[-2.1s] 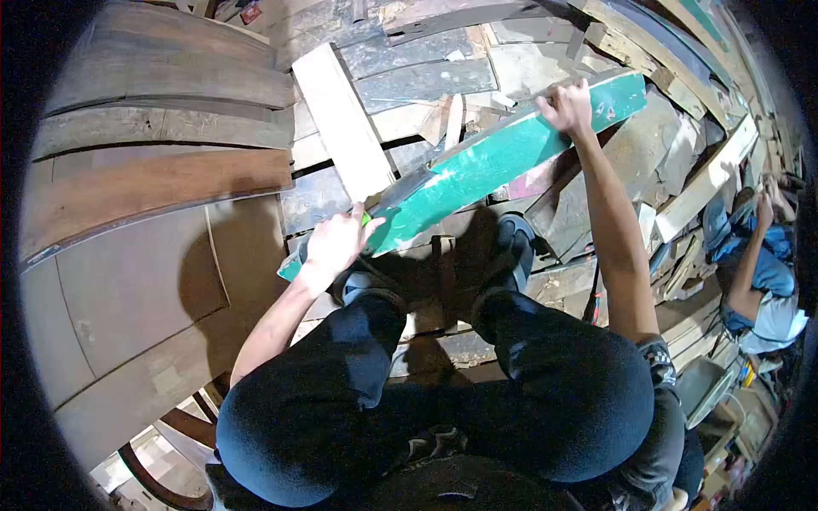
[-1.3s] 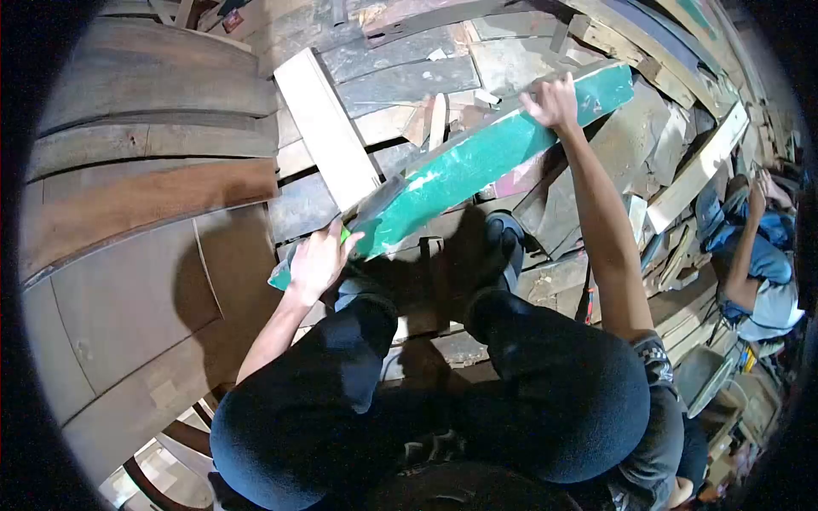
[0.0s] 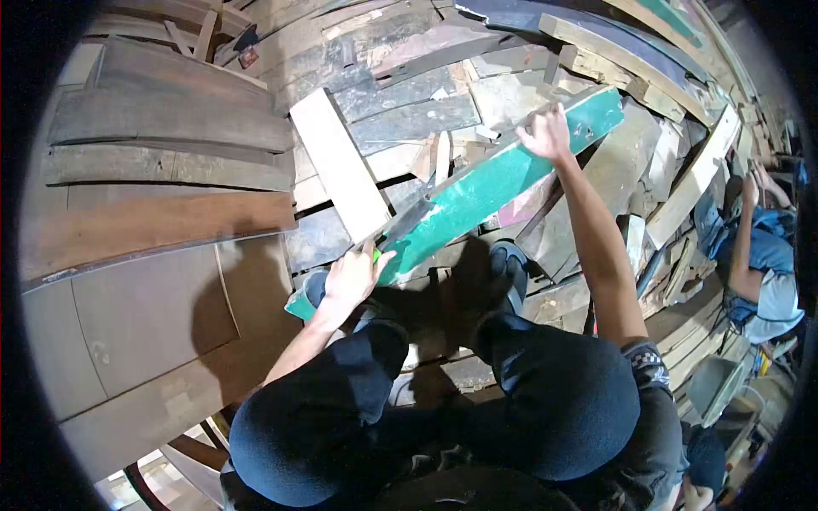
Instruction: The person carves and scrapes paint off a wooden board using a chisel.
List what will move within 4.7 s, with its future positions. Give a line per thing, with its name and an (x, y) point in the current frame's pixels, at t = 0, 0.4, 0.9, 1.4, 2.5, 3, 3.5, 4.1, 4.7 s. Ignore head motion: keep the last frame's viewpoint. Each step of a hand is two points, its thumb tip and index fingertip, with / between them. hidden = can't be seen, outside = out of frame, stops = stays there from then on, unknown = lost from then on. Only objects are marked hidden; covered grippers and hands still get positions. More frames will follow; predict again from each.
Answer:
scraper chisel with green and black handle: (383, 244) (396, 237) (404, 230) (414, 224) (416, 224) (415, 228) (420, 230) (404, 235) (407, 223)
left hand: (392, 256)/(370, 249) (407, 243)/(382, 236) (414, 240)/(390, 231) (428, 233)/(400, 229) (429, 230)/(401, 226) (426, 235)/(398, 222) (421, 253)/(407, 235) (400, 257)/(392, 243) (406, 238)/(398, 223)

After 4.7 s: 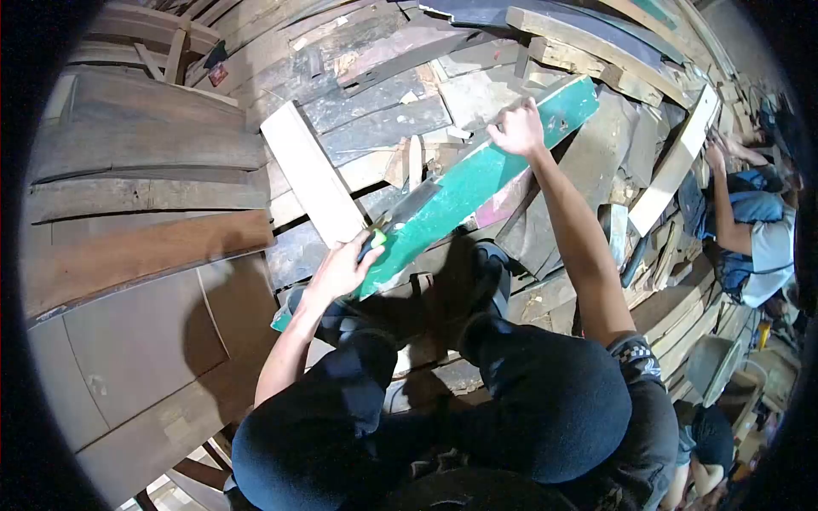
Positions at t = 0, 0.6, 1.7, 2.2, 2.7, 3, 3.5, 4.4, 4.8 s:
long green painted wooden board: (447, 199) (447, 201) (450, 199) (450, 199) (449, 199) (451, 199) (450, 201) (468, 201) (496, 180)
scraper chisel with green and black handle: (381, 234) (385, 240) (392, 236) (392, 236) (388, 239) (396, 237) (370, 248) (537, 235) (538, 245)
left hand: (381, 249)/(372, 234) (386, 255)/(376, 240) (378, 291)/(358, 243) (328, 292)/(325, 243) (346, 283)/(348, 239) (347, 280)/(351, 237) (353, 264)/(350, 238) (383, 230)/(368, 202) (447, 191)/(447, 167)
right hand: (487, 127)/(504, 124) (488, 126)/(507, 125) (395, 297)/(364, 276) (373, 296)/(359, 267) (352, 310)/(363, 279) (358, 307)/(368, 272) (338, 298)/(346, 262) (558, 225)/(518, 229) (563, 233)/(524, 240)

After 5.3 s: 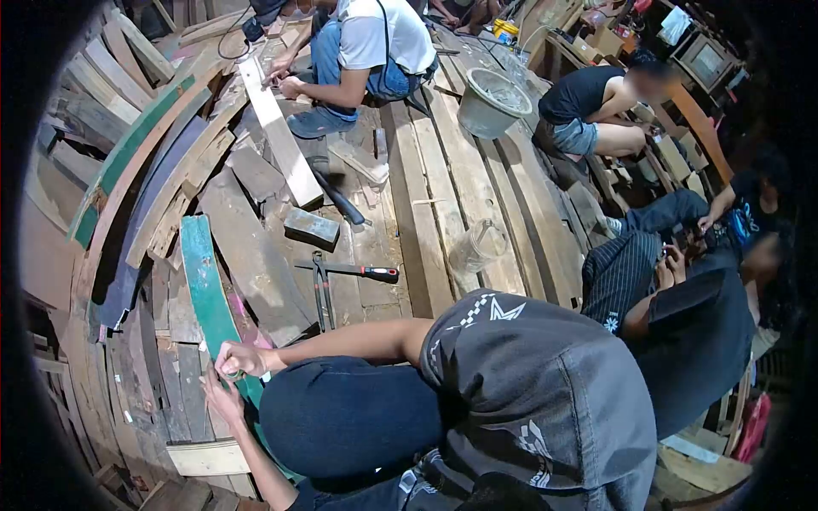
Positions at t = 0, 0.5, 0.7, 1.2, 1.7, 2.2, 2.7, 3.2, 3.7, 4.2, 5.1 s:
left hand: (226, 379)/(210, 364) (225, 385)/(213, 376) (226, 387)/(216, 380) (220, 382)/(214, 383) (216, 380)/(211, 381) (215, 381)/(212, 380) (215, 379)/(212, 379) (217, 381)/(213, 383) (216, 379)/(213, 381) (211, 379)/(208, 379) (229, 422)/(229, 424)

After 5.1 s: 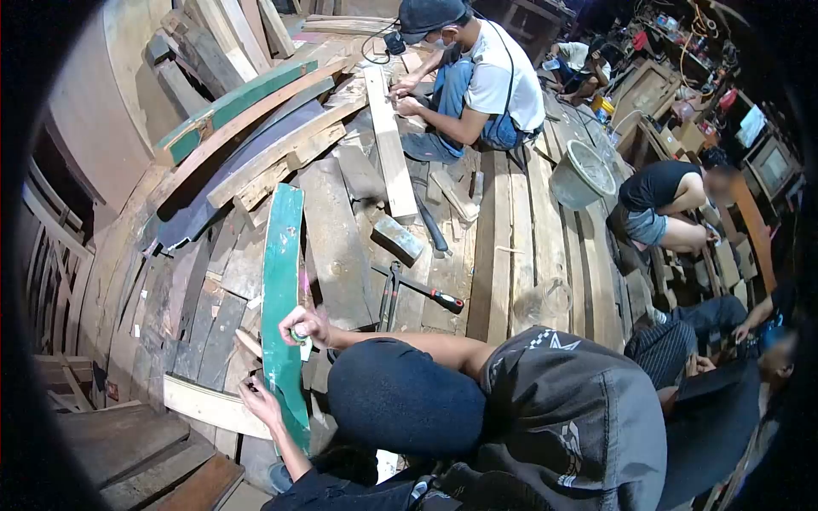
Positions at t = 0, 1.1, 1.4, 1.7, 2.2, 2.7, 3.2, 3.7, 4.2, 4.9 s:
long green painted wooden board: (279, 314) (276, 318) (277, 319) (279, 316) (280, 317) (279, 318) (283, 351) (283, 355) stops
scraper chisel with green and black handle: (302, 335) (300, 321) (302, 313) (308, 314) (309, 313) (311, 308) (282, 275) (252, 271) (281, 255) (255, 263)
left hand: (254, 378)/(251, 381) (258, 377)/(257, 383) (263, 375)/(252, 378) (287, 381)/(260, 374) stops
right hand: (298, 330)/(298, 341) (297, 313)/(297, 329) (303, 298)/(297, 322) (311, 298)/(297, 324) (313, 298)/(301, 326) (320, 291)/(300, 318) (313, 209)/(291, 256) (256, 213)/(255, 256) (305, 200)/(278, 225) (260, 202)/(251, 229)

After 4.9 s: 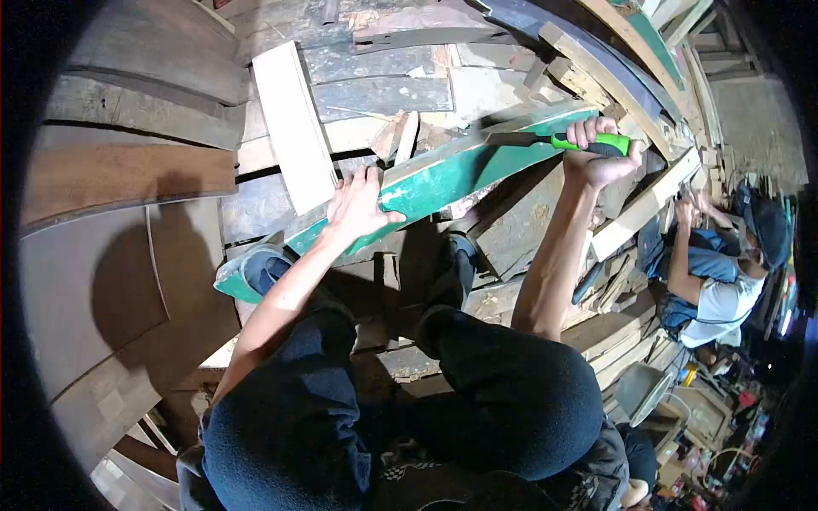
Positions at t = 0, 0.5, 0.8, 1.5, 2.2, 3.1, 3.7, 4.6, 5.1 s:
scraper chisel with green and black handle: (557, 142) (506, 164) (492, 157) (487, 156) (494, 161) (490, 162) (479, 153) (476, 155) (466, 152)
right hand: (641, 144)/(602, 132) (573, 172)/(516, 157) (562, 160)/(510, 147) (539, 156)/(496, 144) (566, 166)/(516, 154) (555, 167)/(511, 157) (531, 142)/(494, 141) (523, 148)/(489, 145) (508, 140)/(476, 143)

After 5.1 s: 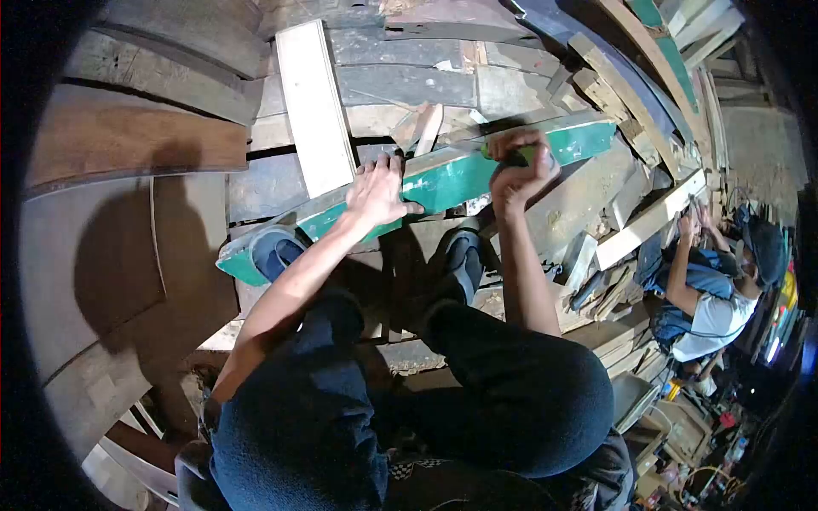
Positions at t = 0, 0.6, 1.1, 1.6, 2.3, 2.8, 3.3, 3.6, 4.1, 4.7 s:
scraper chisel with green and black handle: (504, 152) (503, 157) (512, 165) (523, 156) (490, 160) (520, 178) (464, 212) (539, 200) (552, 131) (557, 123)
right hand: (548, 146)/(513, 144) (549, 153)/(511, 151) (559, 162)/(522, 156) (597, 150)/(550, 142) (522, 157)/(492, 154) (583, 194)/(540, 171) (453, 216)/(461, 190) (597, 207)/(571, 179) (630, 117)/(595, 108) (629, 111)/(604, 105)

